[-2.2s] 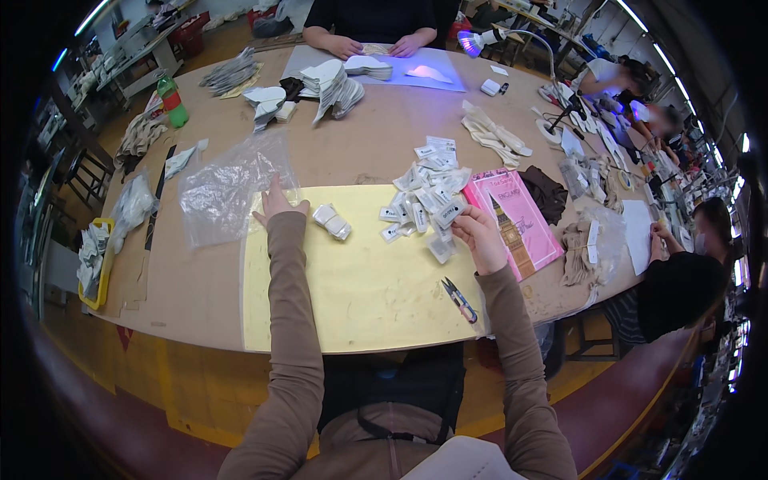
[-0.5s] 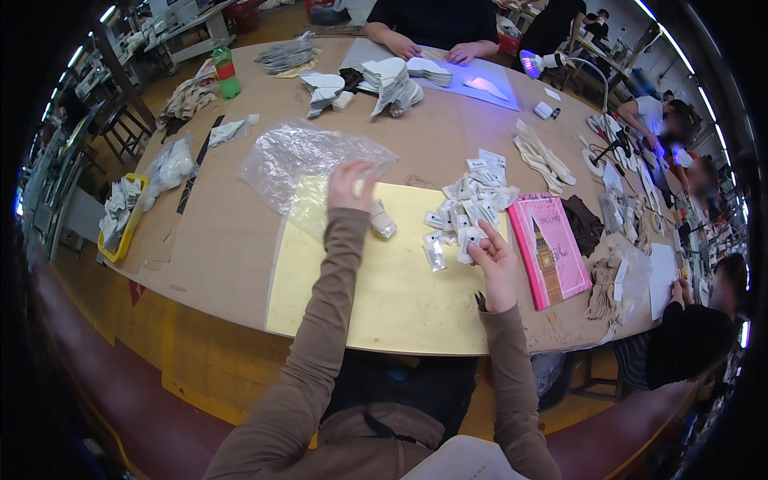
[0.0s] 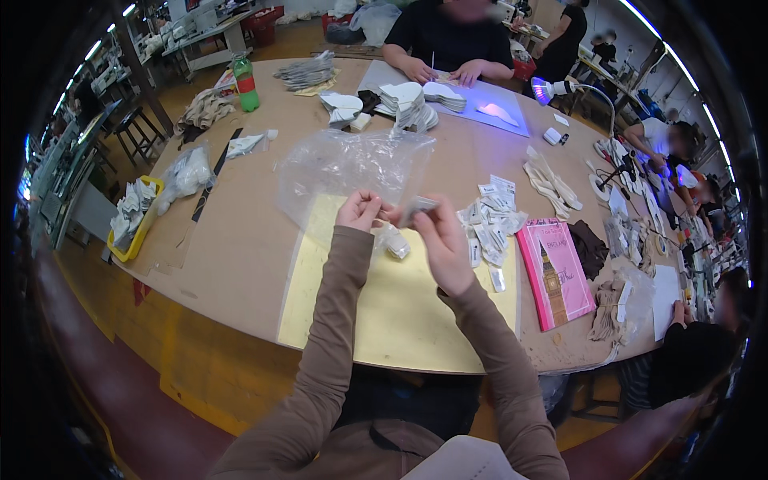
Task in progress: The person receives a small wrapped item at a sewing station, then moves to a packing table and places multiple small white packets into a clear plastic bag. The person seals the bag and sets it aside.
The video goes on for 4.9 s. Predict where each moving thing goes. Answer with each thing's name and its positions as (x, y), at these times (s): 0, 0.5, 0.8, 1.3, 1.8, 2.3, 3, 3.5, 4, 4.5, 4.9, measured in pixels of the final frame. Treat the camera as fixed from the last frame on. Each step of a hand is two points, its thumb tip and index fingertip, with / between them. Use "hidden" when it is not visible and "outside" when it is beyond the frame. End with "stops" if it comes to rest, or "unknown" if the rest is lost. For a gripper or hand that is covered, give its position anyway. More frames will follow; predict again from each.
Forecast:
clear plastic bag: (348, 174) (361, 206) (365, 189) (388, 201) (399, 205) (389, 201) (388, 193) (389, 200) stops
small white packet: (420, 208) (403, 208) (379, 203) (385, 212) (374, 215) (380, 212) hidden hidden hidden hidden hidden
small white packet: hidden hidden hidden hidden (490, 210) (488, 270) (406, 209) (406, 209) (406, 209) (406, 209) hidden
small white packet: hidden hidden hidden hidden hidden hidden hidden (467, 258) (476, 253) (507, 239) (427, 203)
left hand: (375, 198)/(376, 199) (323, 188)/(324, 196) (357, 194)/(359, 189) (364, 200)/(342, 170) (355, 212)/(365, 190) (427, 236)/(429, 222) (378, 226)/(373, 182) (402, 226)/(404, 205) (459, 262)/(459, 252) (455, 253)/(456, 244) (465, 265)/(459, 265)
right hand: (420, 215)/(415, 202) (405, 217)/(403, 202) (414, 226)/(391, 176) (435, 178)/(436, 194) (484, 217)/(491, 205) (473, 285)/(477, 277) (424, 209)/(428, 177) (479, 263)/(480, 246) (480, 262)/(480, 248) (510, 246)/(505, 240) (453, 210)/(453, 189)

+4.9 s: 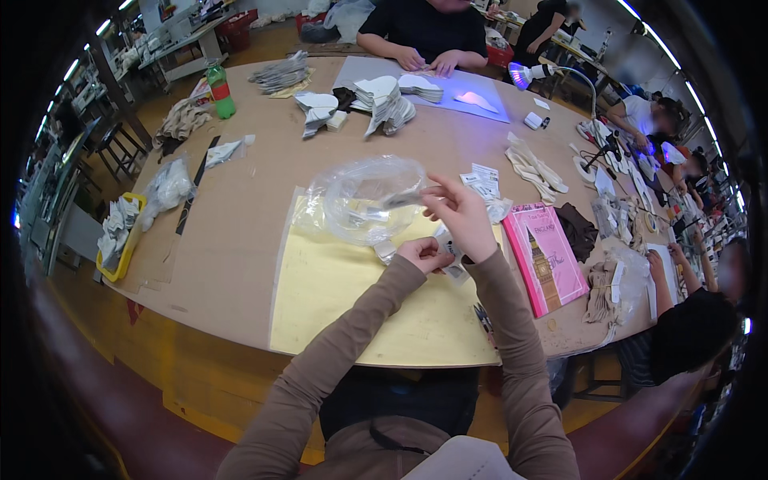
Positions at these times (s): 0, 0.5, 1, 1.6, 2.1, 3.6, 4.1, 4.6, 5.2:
clear plastic bag: (362, 199) (362, 199) (362, 199) (362, 199) (362, 199) (362, 199) (362, 199) (352, 193) (326, 202)
small white packet: (406, 198) (382, 215) (382, 215) (382, 215) (382, 215) (382, 215) hidden hidden hidden
small white packet: (446, 247) (474, 234) (367, 188) (367, 188) (367, 188) (367, 188) hidden hidden hidden
small white packet: hidden hidden hidden (464, 246) (462, 249) (450, 260) (408, 217) (351, 196) hidden
small white packet: hidden hidden hidden hidden hidden hidden (425, 267) (421, 265) (398, 221)
left hand: (450, 257)/(444, 257) (451, 260)/(449, 253) (437, 253)/(439, 247) (433, 243)/(433, 239) (416, 231)/(414, 221) (438, 258)/(441, 251) (395, 218)/(388, 209) (372, 208)/(363, 190) (398, 228)/(394, 200)
right hand: (433, 203)/(431, 182) (480, 233)/(476, 232) (444, 187)/(448, 157) (470, 255)/(469, 249) (473, 254)/(466, 252) (462, 263)/(459, 249) (440, 256)/(441, 243) (425, 274)/(424, 253) (455, 251)/(455, 238)

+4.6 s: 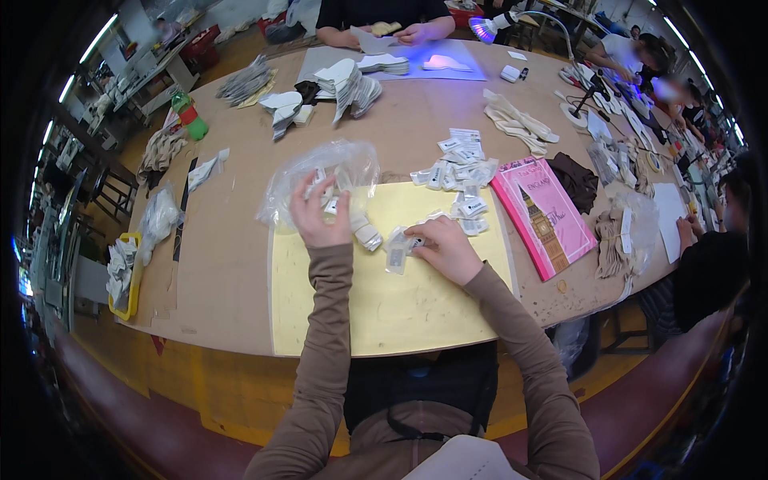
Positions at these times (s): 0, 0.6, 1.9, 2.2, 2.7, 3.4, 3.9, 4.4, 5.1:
clear plastic bag: (320, 185) (302, 198) stops
small white packet: (410, 244) (376, 203) hidden hidden hidden hidden hidden hidden hidden
small white packet: hidden (446, 214) (349, 196) hidden hidden hidden hidden hidden hidden
small white packet: hidden hidden hidden (450, 241) (455, 218) (437, 227) (289, 202) hidden hidden
small white packet: hidden hidden hidden hidden (434, 258) (434, 258) (432, 252) (396, 214) hidden
left hand: (347, 195)/(332, 179) (377, 210)/(369, 182) (362, 201)/(348, 192) (343, 196)/(319, 177) (427, 240)/(424, 219) (399, 217)/(387, 192) (298, 197)/(285, 185) (384, 217)/(381, 203) (425, 234)/(419, 210)
right hand: (417, 252)/(412, 231) (443, 224)/(440, 209) (436, 253)/(433, 226) (452, 227)/(446, 217) (468, 209)/(464, 200) (450, 218)/(448, 207) (440, 258)/(430, 232) (442, 237)/(446, 201) (448, 227)/(445, 218)

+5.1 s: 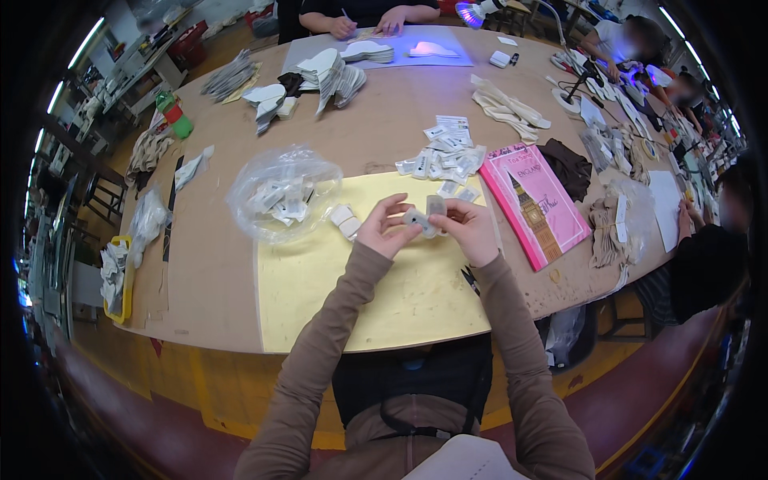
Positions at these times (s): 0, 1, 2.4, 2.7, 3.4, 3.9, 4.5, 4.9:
small white packet: (436, 208) (424, 220) hidden hidden hidden hidden hidden hidden
small white packet: hidden hidden (415, 226) (315, 191) hidden hidden hidden hidden
small white packet: hidden hidden (426, 209) (419, 232) (401, 227) (270, 205) hidden hidden
small white packet: hidden hidden hidden hidden hidden hidden (456, 191) (427, 213)
left hand: (411, 225)/(404, 201) (395, 221)/(383, 191) (381, 216)/(369, 186) (311, 195)/(302, 187) (404, 238)/(405, 223) (278, 196)/(254, 186) (399, 242)/(400, 214) (413, 235)/(406, 203)
right hand: (435, 217)/(432, 208) (430, 228)/(425, 216) (431, 224)/(427, 206) (434, 225)/(431, 201) (408, 236)/(403, 226) (435, 162)/(439, 135) (446, 201)/(438, 186) (419, 234)/(412, 217)

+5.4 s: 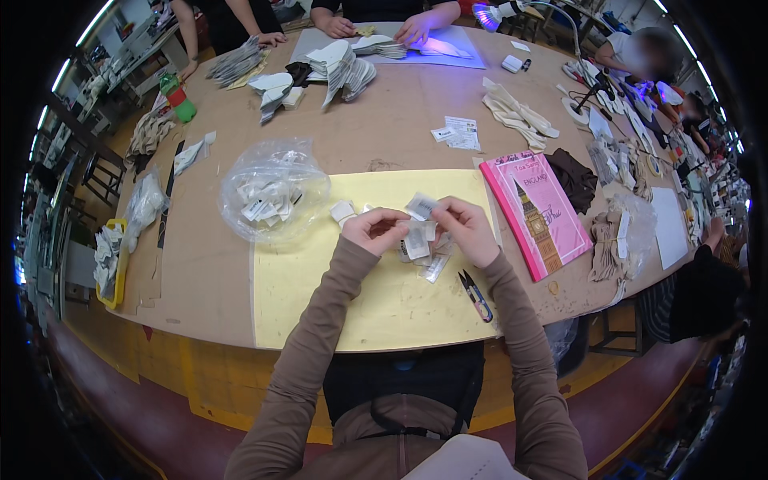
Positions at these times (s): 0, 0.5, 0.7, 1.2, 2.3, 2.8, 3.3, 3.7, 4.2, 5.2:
small white packet: (422, 206) (443, 146) (449, 127) (432, 157) hidden hidden hidden hidden hidden hidden
small white packet: (410, 227) (251, 202) hidden hidden hidden hidden hidden hidden hidden hidden
small white packet: hidden hidden hidden hidden (390, 207) (280, 204) hidden hidden hidden hidden
small white packet: hidden hidden hidden hidden (442, 226) (429, 250) (376, 198) hidden hidden hidden
small white packet: hidden hidden hidden hidden hidden hidden (444, 229) (437, 229) (404, 225) hidden
left hand: (405, 231)/(405, 218) (255, 195)/(245, 189) (263, 195)/(250, 185) (351, 198)/(346, 182) (382, 213)/(379, 196) (293, 191)/(278, 181) (355, 208)/(359, 197) (305, 199)/(287, 180) (398, 225)/(397, 214) (409, 240)/(405, 223)
right hand: (436, 213)/(430, 217) (448, 154)/(452, 151) (449, 133)/(458, 119) (428, 166)/(423, 143) (437, 225)/(437, 206) (433, 250)/(432, 236) (458, 219)/(464, 202) (459, 226)/(462, 208) (441, 229)/(438, 225) (425, 237)/(425, 227)

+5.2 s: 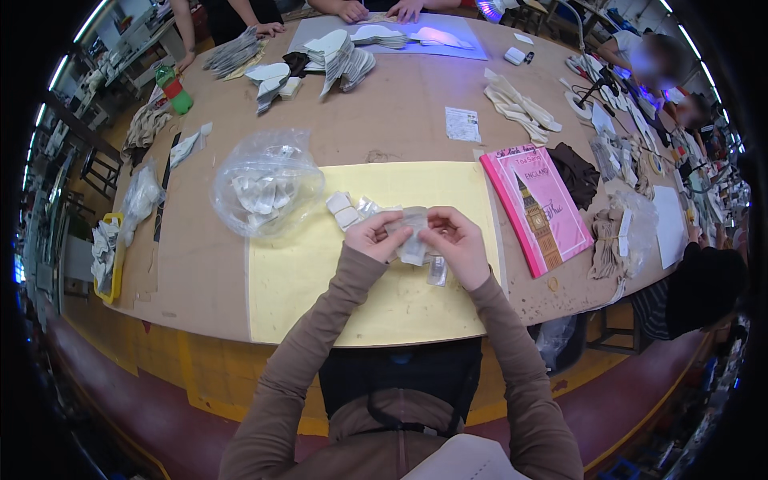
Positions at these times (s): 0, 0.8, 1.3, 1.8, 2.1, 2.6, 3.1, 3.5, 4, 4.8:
small white packet: (413, 223) (423, 218) (253, 199) hidden hidden hidden hidden hidden hidden hidden
small white packet: hidden hidden (424, 230) (408, 234) (388, 215) (255, 199) hidden hidden hidden hidden
small white packet: hidden hidden hidden hidden (424, 252) (429, 237) (402, 251) (404, 224) (258, 199) hidden
small white packet: (437, 270) (437, 270) (437, 270) (437, 270) (437, 270) (437, 270) (437, 270) (437, 270) (444, 271) (374, 224)
left hand: (408, 233)/(404, 215) (324, 193)/(300, 169) (260, 193)/(237, 182) (406, 236)/(407, 218) (367, 211)/(365, 195) (257, 198)/(237, 186) (356, 208)/(351, 192) (393, 231)/(391, 211) (258, 196)/(243, 183) (366, 223)/(367, 207)
right hand: (424, 230)/(424, 220) (435, 225)/(434, 218) (428, 244)/(425, 226) (419, 242)/(418, 212) (421, 240)/(420, 215) (424, 243)/(422, 225) (408, 247)/(407, 239) (425, 233)/(427, 209) (444, 269)/(443, 245) (389, 228)/(383, 212)

